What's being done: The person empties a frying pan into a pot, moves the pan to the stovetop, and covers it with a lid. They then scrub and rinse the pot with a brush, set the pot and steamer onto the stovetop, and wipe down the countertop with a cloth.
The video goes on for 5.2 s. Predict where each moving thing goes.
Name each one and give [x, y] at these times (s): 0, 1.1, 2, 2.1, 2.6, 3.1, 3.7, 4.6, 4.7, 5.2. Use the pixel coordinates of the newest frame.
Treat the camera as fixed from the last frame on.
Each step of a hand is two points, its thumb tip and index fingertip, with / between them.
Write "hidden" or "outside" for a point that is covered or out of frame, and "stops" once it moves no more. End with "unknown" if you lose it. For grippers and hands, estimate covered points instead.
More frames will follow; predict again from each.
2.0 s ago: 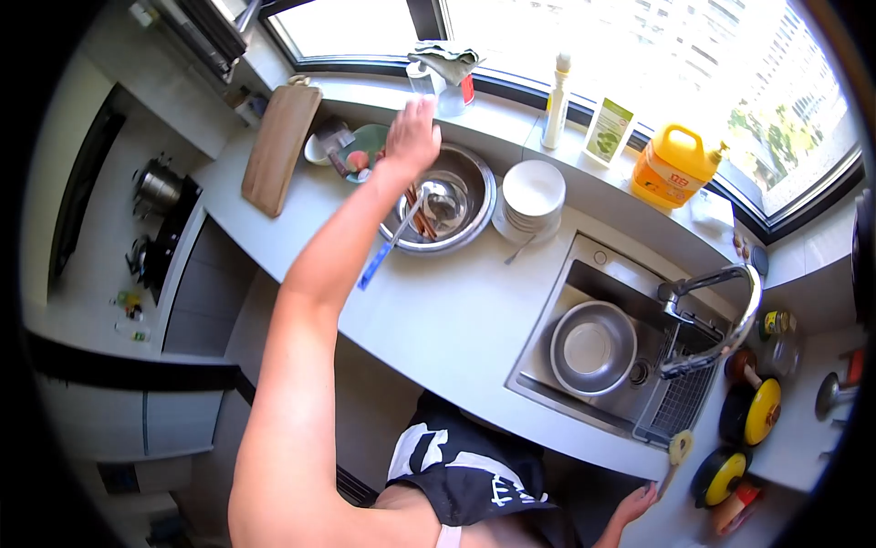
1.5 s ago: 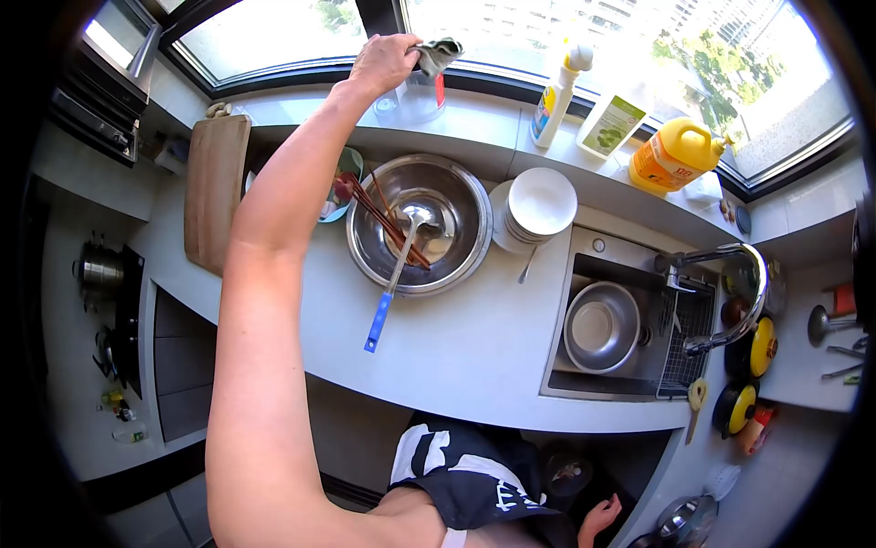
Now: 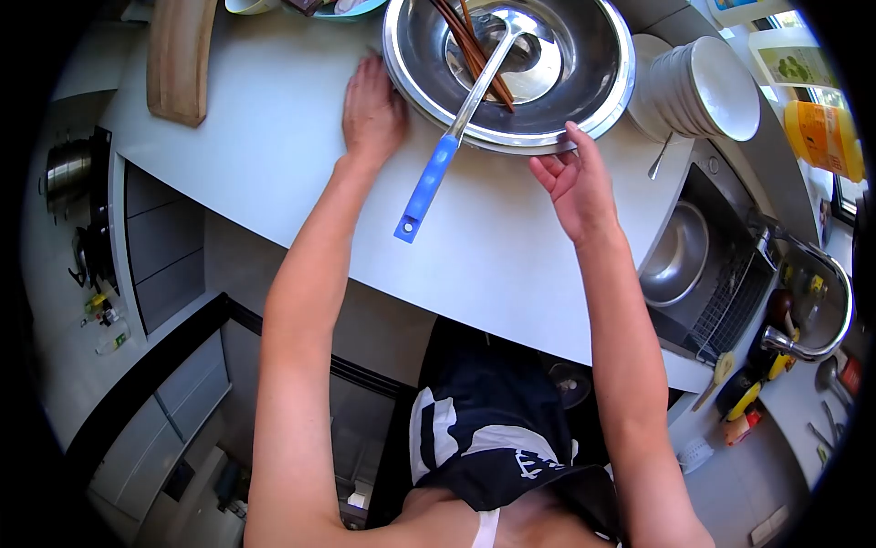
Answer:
grey-green cleaning cloth: hidden [432, 41] [599, 79] [604, 102] [662, 232] [476, 124] [651, 283] hidden hidden hidden
stacked steel basins with chopsticks and ladle: [508, 58] [544, 219] [672, 353] [672, 354] [678, 365] [682, 365] [685, 379] [688, 377] [694, 375] [618, 302]
left hand: [395, 86]/[385, 56] [436, 71]/[420, 34] [586, 104]/[599, 79] [597, 125]/[610, 100] [649, 252]/[663, 233] [455, 140]/[463, 107] [638, 297]/[651, 280] [621, 329]/[627, 310] [641, 367]/[649, 351] [538, 372]/[543, 362]
right hand: [571, 121]/[558, 127] [639, 341]/[629, 325] [656, 443]/[655, 442] [656, 443]/[655, 442] [659, 450]/[656, 450] [663, 445]/[661, 447] [662, 451]/[660, 453] [672, 445]/[668, 450] [676, 445]/[673, 449] [653, 391]/[648, 392]

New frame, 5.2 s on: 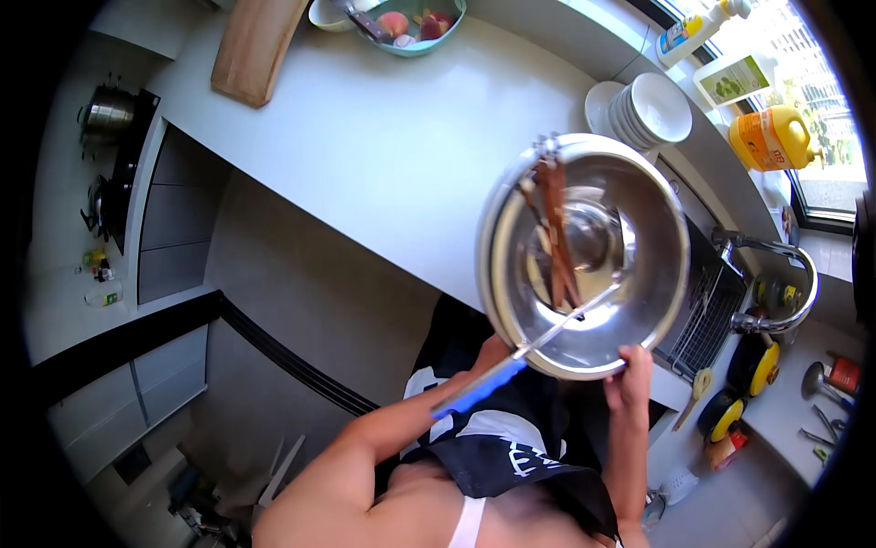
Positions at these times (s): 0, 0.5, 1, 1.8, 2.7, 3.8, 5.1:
grey-green cleaning cloth: hidden [514, 289] [500, 265] [606, 171] [666, 161] [537, 287] [593, 333]
stacked steel basins with chopsticks and ladle: [584, 256] [503, 107] [510, 83] [527, 91] stops
left hand: [522, 345]/[526, 338] [499, 302]/[506, 276] [487, 275]/[494, 252] [609, 186]/[611, 162] [662, 172]/[673, 158] [529, 293]/[532, 270] [589, 353]/[603, 335]
right hand: [625, 343]/[620, 344] [539, 164]/[538, 166] [540, 132]/[530, 138] [612, 338]/[604, 330] [640, 349]/[633, 340] [634, 395]/[628, 386] [602, 414]/[598, 406]

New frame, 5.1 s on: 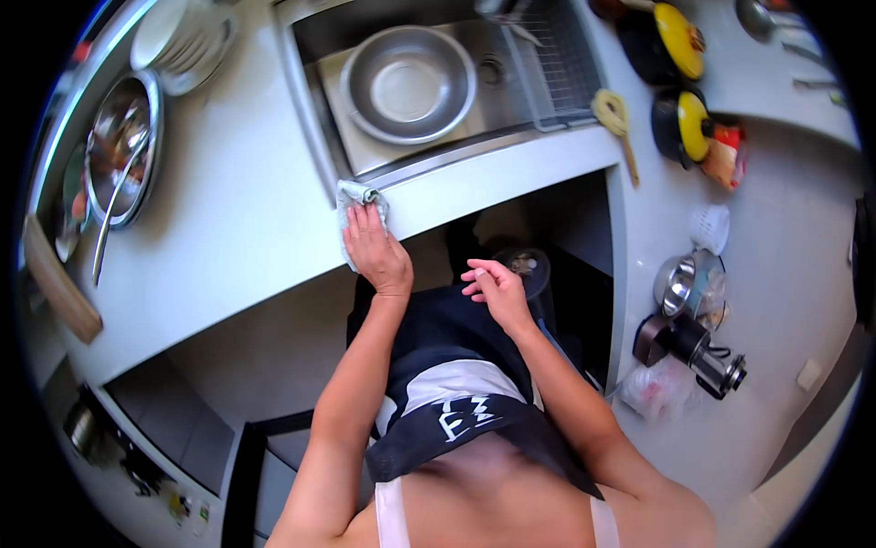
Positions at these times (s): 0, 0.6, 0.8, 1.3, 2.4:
grey-green cleaning cloth: [360, 210] [585, 141] [600, 134] [649, 138] [540, 91]
wooden-handled pot brush: [616, 122] [615, 119] [631, 91] [648, 109] [640, 143]
left hand: [384, 228]/[370, 200] [592, 168]/[594, 144] [606, 159]/[607, 138] [645, 161]/[654, 147] [531, 67]/[534, 68]
right hand: [479, 267]/[469, 260] [630, 157]/[636, 144] [647, 133]/[654, 123] [660, 154]/[667, 146] [652, 184]/[653, 177]

